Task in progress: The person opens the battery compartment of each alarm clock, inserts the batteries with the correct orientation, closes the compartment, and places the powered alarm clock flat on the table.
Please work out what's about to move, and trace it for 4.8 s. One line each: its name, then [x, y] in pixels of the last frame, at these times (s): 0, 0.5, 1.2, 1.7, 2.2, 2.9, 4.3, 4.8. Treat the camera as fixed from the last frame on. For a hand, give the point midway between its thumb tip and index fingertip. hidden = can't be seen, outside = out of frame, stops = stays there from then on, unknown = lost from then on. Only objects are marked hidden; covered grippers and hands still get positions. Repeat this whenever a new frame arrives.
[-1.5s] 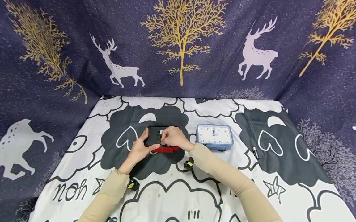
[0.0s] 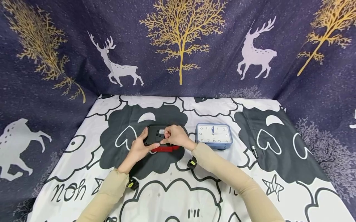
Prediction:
red alarm clock: [162, 138] [163, 138] [163, 138] [163, 138] [162, 136] [162, 134] [162, 130] [162, 130]
left hand: [151, 135] [150, 135] [150, 133] [145, 131] [144, 129] [144, 126] [154, 126] [155, 125]
right hand: [163, 142] [171, 131] [176, 136] [176, 136] [176, 135] [177, 131] [175, 129] [168, 129]

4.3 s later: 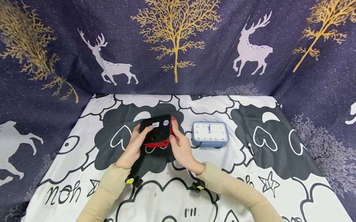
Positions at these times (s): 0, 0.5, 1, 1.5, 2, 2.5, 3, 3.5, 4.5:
right hand: [170, 128] [163, 129] [154, 129] [164, 121] [167, 130] [166, 130] [171, 129] [173, 128] [170, 134]

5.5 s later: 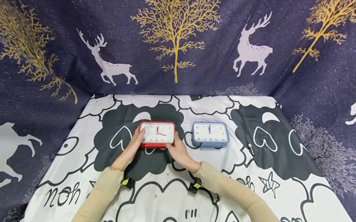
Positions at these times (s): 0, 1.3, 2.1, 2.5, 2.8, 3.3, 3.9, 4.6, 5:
left hand: [141, 126] [142, 129] [141, 127] [152, 127] [163, 131] [170, 135] [178, 133] [185, 129] [187, 130]
right hand: [171, 136] [171, 137] [174, 140] [177, 144] [184, 151] [197, 152] [211, 148] [219, 147] [224, 136]

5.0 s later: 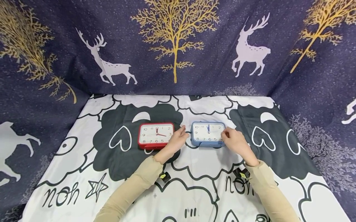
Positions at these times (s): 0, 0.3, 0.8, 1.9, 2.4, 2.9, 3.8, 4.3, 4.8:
left hand: [186, 129] [190, 129] [193, 130] [195, 133] [194, 133] [194, 133] stops
right hand: [223, 135] [225, 127] stops

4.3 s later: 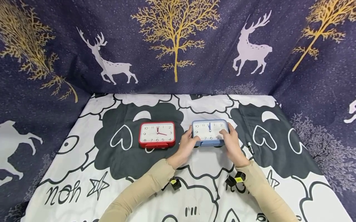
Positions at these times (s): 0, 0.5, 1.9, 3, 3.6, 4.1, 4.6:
left hand: [195, 132] [194, 129] [192, 128] [190, 125] [190, 124] [187, 123] [191, 123]

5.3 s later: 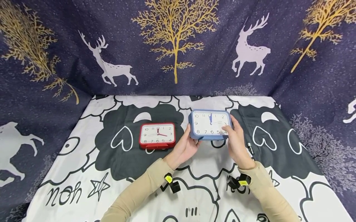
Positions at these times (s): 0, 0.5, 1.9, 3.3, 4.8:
blue alarm clock: [210, 125] [207, 125] [200, 128] stops
left hand: [193, 124] [195, 122] [194, 128] [197, 127] [201, 129]
right hand: [226, 121] [223, 122] [214, 125] [211, 123] [197, 133]

